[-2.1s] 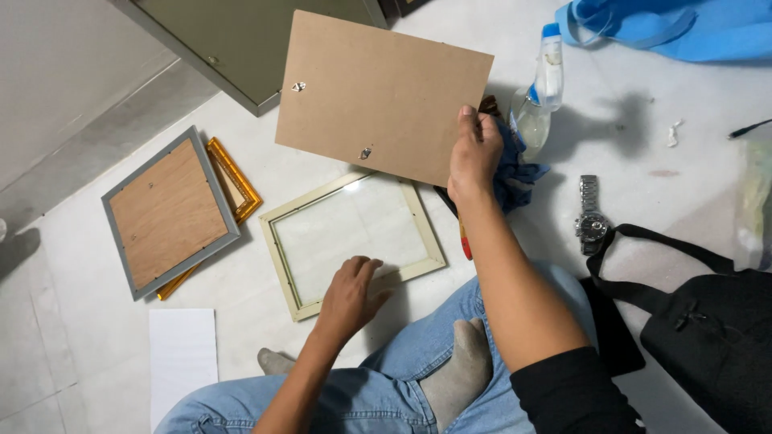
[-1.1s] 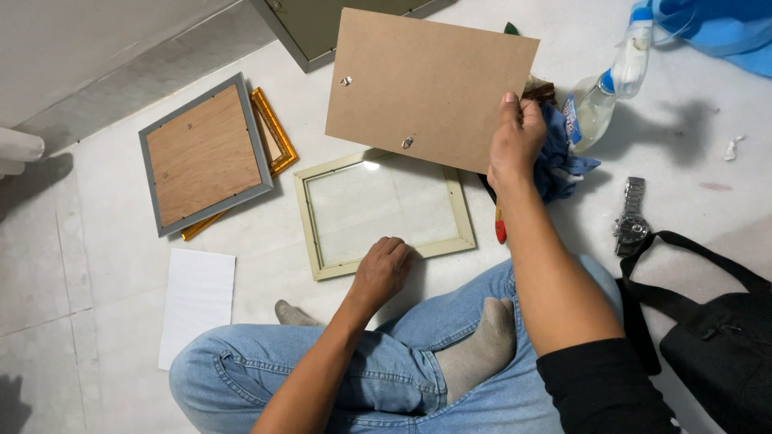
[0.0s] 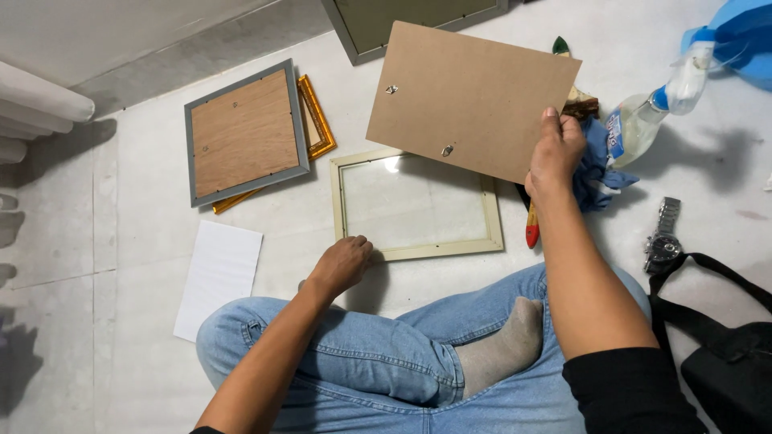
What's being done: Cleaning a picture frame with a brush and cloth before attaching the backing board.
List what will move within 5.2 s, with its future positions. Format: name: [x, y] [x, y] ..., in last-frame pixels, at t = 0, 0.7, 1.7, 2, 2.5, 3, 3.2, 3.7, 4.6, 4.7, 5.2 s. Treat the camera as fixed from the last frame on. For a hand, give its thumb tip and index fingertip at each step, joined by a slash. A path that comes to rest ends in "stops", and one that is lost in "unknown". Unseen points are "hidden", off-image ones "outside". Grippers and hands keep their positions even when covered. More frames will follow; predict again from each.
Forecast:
brown backing board: [470, 102] [409, 162] [397, 188] [399, 193] [405, 203] [408, 205] [405, 203] [405, 202] [406, 209] [403, 209] [409, 207]
left hand: [368, 260]/[364, 255] [321, 191]/[319, 182] [325, 201]/[325, 194] [328, 202]/[326, 201] [330, 205]/[333, 209] [335, 212]/[332, 210] [336, 213]/[330, 209] [340, 216]/[328, 210] [344, 221]/[329, 217] [343, 222]/[329, 217] [347, 229]/[342, 223]
right hand: [548, 107]/[543, 121] [481, 134]/[480, 139] [468, 188]/[474, 165] [471, 192]/[476, 170] [475, 199]/[484, 181] [476, 195]/[482, 169] [482, 189]/[482, 169] [470, 194]/[477, 152] [504, 153]/[513, 135] [530, 167]/[538, 161] [492, 203]/[498, 194]

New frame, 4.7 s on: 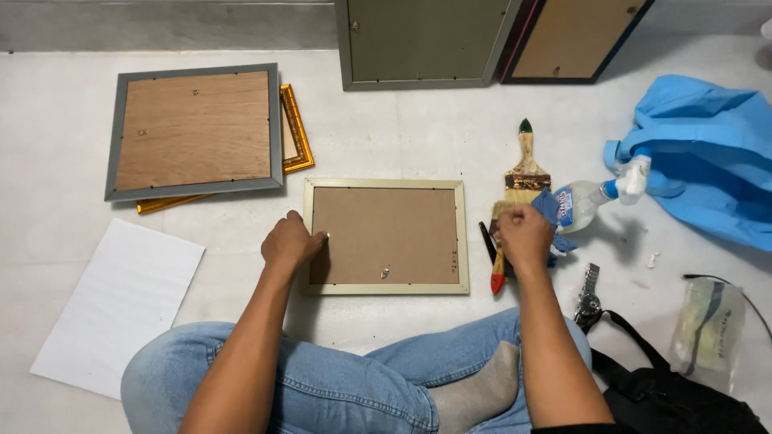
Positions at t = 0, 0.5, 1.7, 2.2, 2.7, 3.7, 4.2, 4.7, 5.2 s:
cream picture frame: [384, 236] [393, 234] [392, 230] [395, 234] [391, 235] [396, 237] [398, 235] stops
left hand: [321, 237]/[299, 228] [316, 244]/[305, 236] [318, 236]/[319, 209] [327, 240]/[323, 212] [345, 289]/[337, 261] [341, 287]/[339, 275] [340, 283]/[339, 272] [331, 244]/[310, 214] [340, 247]/[312, 212]
right hand: [502, 221]/[504, 217] [474, 245]/[473, 237] [468, 253]/[465, 235] [468, 259]/[468, 241] [418, 285]/[419, 276] [431, 286]/[430, 286] [436, 266]/[440, 255] [467, 229]/[476, 205] [465, 221]/[474, 200]

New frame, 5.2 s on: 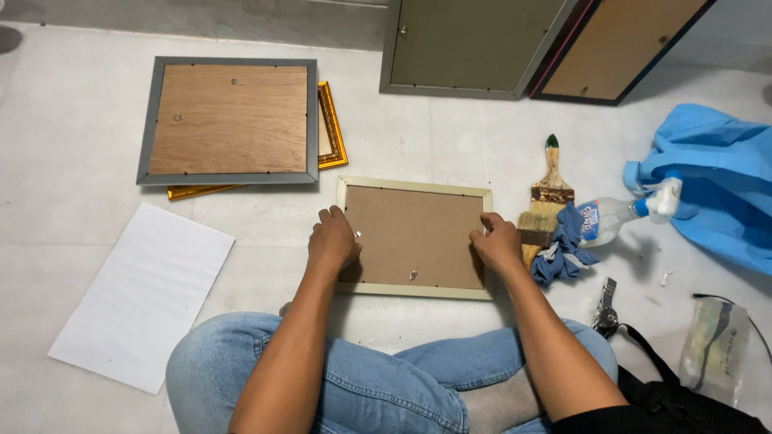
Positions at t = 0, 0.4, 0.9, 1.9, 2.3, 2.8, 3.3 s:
left hand: [357, 250]/[332, 214] [356, 247]/[333, 213] [352, 246]/[333, 213] [351, 246]/[333, 216] [350, 245]/[330, 230] [356, 238]/[329, 234] [359, 239]/[337, 231]
right hand: [476, 235]/[484, 217] [463, 227]/[466, 194] [459, 230]/[463, 195] [388, 228]/[390, 191] [479, 261]/[497, 239] [486, 246]/[496, 234] [500, 231]/[512, 220]

